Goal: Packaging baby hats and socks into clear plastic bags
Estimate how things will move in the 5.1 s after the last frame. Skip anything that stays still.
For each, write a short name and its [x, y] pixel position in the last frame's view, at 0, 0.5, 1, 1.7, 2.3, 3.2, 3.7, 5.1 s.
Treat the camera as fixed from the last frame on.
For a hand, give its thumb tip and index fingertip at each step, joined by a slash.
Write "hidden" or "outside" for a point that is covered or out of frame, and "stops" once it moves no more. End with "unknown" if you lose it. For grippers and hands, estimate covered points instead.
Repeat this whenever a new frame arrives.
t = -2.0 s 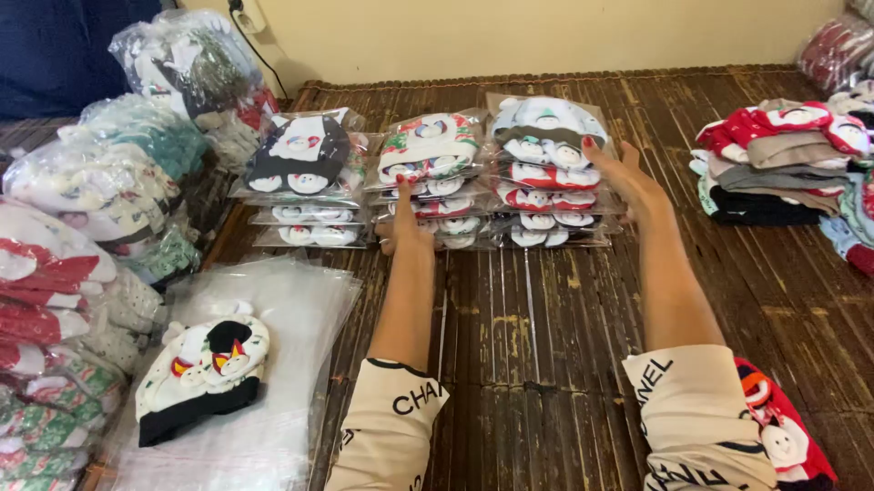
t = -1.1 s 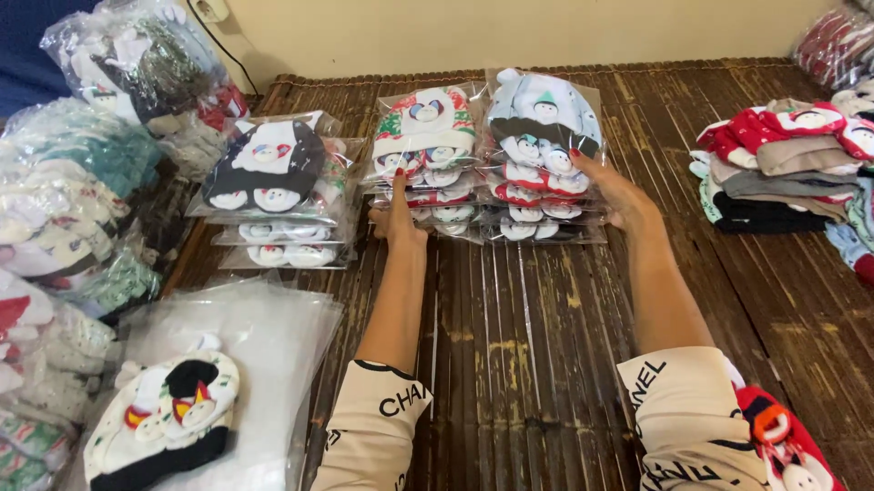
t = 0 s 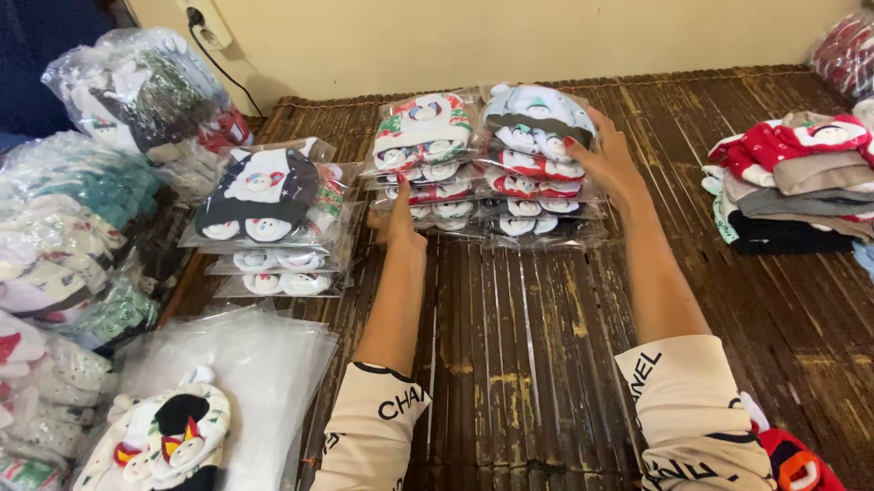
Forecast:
stack of bagged hat sets with red-green patterned hat on top: [426, 161] [420, 158] [433, 154] [389, 277] stops
stack of bagged hat sets with light blue hat on top: [537, 161] [536, 157] [539, 157] [500, 282] stops
red and white baby hat with ears: [795, 464] [795, 464] [795, 464] [795, 464] [742, 462] [487, 439] stops
red baby sock with white animal face: [800, 472] [800, 472] [800, 472] [800, 472] [777, 442] [511, 404] [512, 407] [574, 467]
left hand: [401, 175]/[375, 212] [445, 149]/[429, 117] [454, 165]/[441, 144] [463, 201]/[450, 159] outside [435, 463]/[372, 373] outside outside
right hand: [551, 144]/[580, 112] [564, 156]/[559, 126] [569, 160]/[560, 136] [694, 264]/[681, 246] outside/[747, 487] [528, 455]/[516, 440] [522, 455]/[519, 447] outside/[588, 469]

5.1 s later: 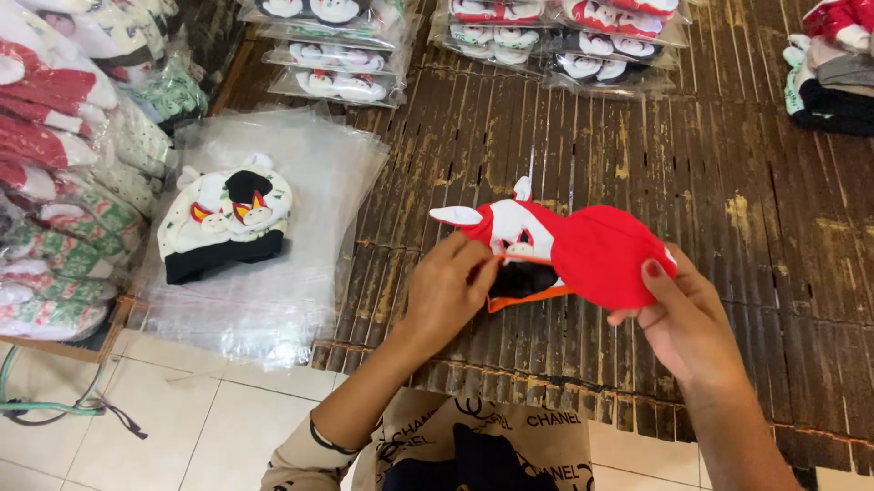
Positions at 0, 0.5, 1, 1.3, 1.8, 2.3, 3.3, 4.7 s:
red baby sock with white animal face: [610, 258] [621, 250] [621, 250] [621, 250] [621, 250] [621, 250] [539, 303] [556, 290]
red baby sock with white animal face: [481, 273] [484, 288] [488, 304] [500, 304] [492, 309] [496, 312] stops
left hand: [493, 264]/[486, 264] [514, 265]/[511, 265] [480, 281]/[484, 271] [473, 298]/[475, 278] [478, 290]/[475, 287] [482, 302]/[485, 275] [513, 260]/[513, 257] [478, 319]/[477, 314]
right hand: [652, 265]/[629, 252] [512, 306]/[510, 289] [497, 313]/[486, 292] [520, 325]/[517, 291] [502, 313]/[497, 298] [585, 308]/[576, 295] [561, 355]/[546, 326] [555, 291]/[548, 283]

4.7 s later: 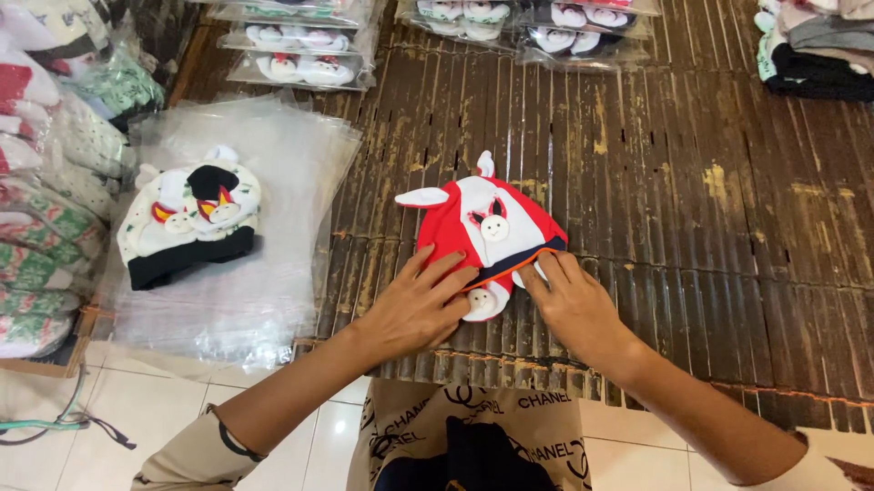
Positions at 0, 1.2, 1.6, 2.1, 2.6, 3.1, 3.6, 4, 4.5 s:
red baby sock with white animal face: [535, 273] [535, 292] [535, 298] [528, 279] stops
red baby sock with white animal face: [482, 300] [476, 302] [476, 302] [476, 302] [472, 293] [454, 301] stops
clear plastic bag: hidden hidden hidden hidden hidden hidden [281, 246] [278, 243] [282, 226]
left hand: [458, 306]/[457, 301] [509, 195]/[494, 178] [521, 183]/[511, 174] [486, 182]/[480, 160] [474, 191]/[459, 178] [396, 181]/[393, 180] [295, 217]/[291, 220] [289, 204]/[283, 204] [281, 200]/[276, 197]
right hand: [534, 274]/[527, 266] [539, 304]/[518, 284] [539, 316]/[516, 289] [572, 304]/[559, 287] [469, 315]/[476, 306] [508, 325]/[500, 296] [525, 313]/[517, 291] [479, 301]/[468, 288] [288, 176]/[290, 179]

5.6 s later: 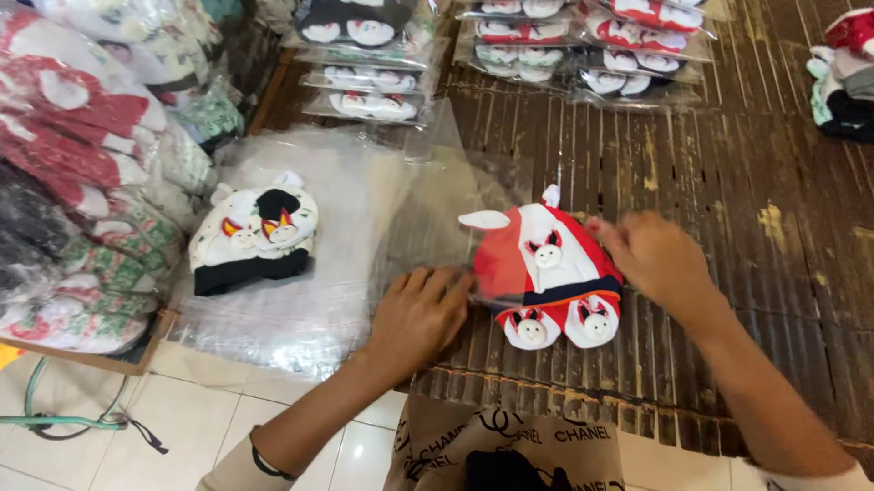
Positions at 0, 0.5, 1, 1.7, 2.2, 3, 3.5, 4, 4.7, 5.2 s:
red and white baby hat with ears: [546, 256] [559, 285] [615, 316] [794, 333] [701, 348] [651, 338] [639, 310] [617, 316] [636, 303] [644, 280]
red baby sock with white animal face: [591, 321] [608, 353] [681, 366] [834, 430] [741, 423] [740, 369] [706, 356] [656, 369] [666, 368] [671, 346]
red baby sock with white animal face: [530, 327] [540, 359] [627, 391] [759, 430] [698, 426] [712, 410] [664, 382] [610, 387] [612, 376] [616, 344]
clear plastic bag: [457, 225] [466, 183] [487, 268] [486, 263] [503, 251] [508, 243] [514, 202] [518, 224] [567, 184] [567, 204]
clear plastic bag: [403, 191] [453, 202] stops
left hand: [464, 297]/[467, 279] [484, 202]/[473, 211] [595, 314]/[584, 303] [567, 282]/[584, 271] [573, 284]/[605, 262] [595, 254]/[617, 232] [600, 268]/[637, 237] [615, 296]/[646, 266] [616, 304]/[643, 264] [536, 271]/[554, 253]
right hand: [595, 234]/[624, 253] [596, 287]/[600, 268] [670, 311]/[657, 293] [825, 363]/outside [720, 374]/[748, 334] [680, 333]/[681, 296] [669, 319]/[680, 282] [628, 321]/[653, 279] [656, 320]/[678, 290] [667, 294]/[687, 284]

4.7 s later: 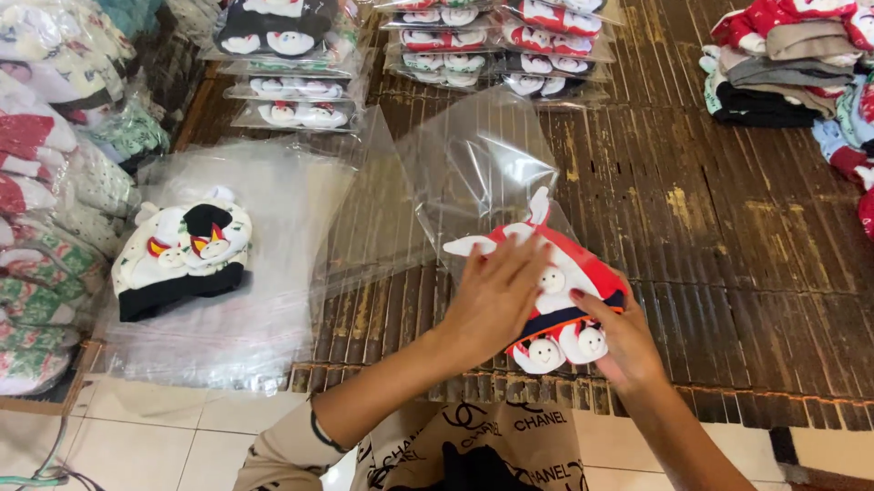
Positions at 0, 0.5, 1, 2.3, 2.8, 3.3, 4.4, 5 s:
red and white baby hat with ears: [550, 284] [557, 263] [549, 262] [576, 273] [557, 272] [556, 280] [550, 288] [543, 293]
red baby sock with white animal face: [583, 340] [586, 320] [580, 319] [609, 337] [581, 342] [578, 345] [550, 356] [543, 363]
red baby sock with white animal face: [538, 353] [540, 324] [533, 326] [557, 347] [536, 348] [532, 345] [507, 348] [499, 348]
clear plastic bag: [485, 184] [489, 203] [482, 188] [519, 202] [508, 225] [503, 223] [544, 224] [540, 219]
left hand: [534, 286]/[551, 247] [464, 265]/[478, 246] [472, 281]/[503, 230] [522, 279]/[554, 241] [523, 310]/[559, 268] [518, 371]/[494, 278] [538, 295]/[529, 258] [487, 276]/[474, 257]
right hand: [574, 299]/[590, 271] [581, 276]/[597, 265] [573, 280]/[590, 262] [613, 294]/[630, 263] [592, 306]/[615, 280] [604, 374]/[627, 251] [572, 340]/[580, 279] [559, 341]/[622, 292]

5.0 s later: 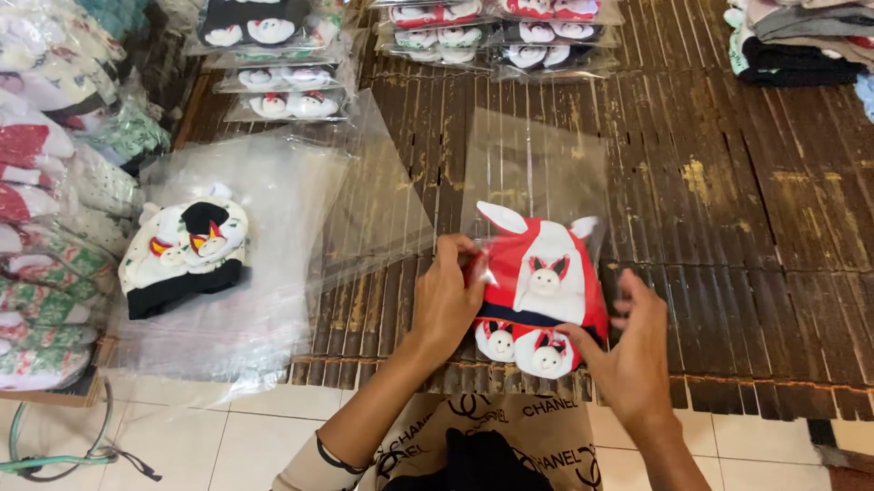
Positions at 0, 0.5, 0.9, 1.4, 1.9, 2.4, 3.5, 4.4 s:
red and white baby hat with ears: [544, 280] [549, 275] [539, 276] [560, 298] [559, 316] [537, 304] [555, 299] [533, 276]
red baby sock with white animal face: [545, 353] [563, 353] [548, 356] [549, 371] [564, 397] [536, 386] [568, 377] [544, 333]
red baby sock with white animal face: [498, 340] [508, 345] [501, 342] [504, 344] [509, 381] [493, 362] [521, 367] [501, 333]
clear plastic bag: [537, 202] [524, 214] [533, 218] [579, 203] [554, 215] [572, 222] [543, 226] [545, 218]
left hand: [481, 266]/[467, 247] [466, 271]/[457, 247] [460, 250]/[453, 232] [469, 267]/[452, 248] [494, 283]/[471, 267] [482, 249]/[457, 241] [500, 345]/[482, 260] [478, 310]/[475, 283]
right hand: [561, 330]/[630, 276] [583, 324]/[613, 287] [567, 320]/[600, 259] [585, 346]/[618, 316] [598, 361]/[625, 319] [559, 359]/[592, 317] [572, 348]/[623, 290] [567, 344]/[595, 288]

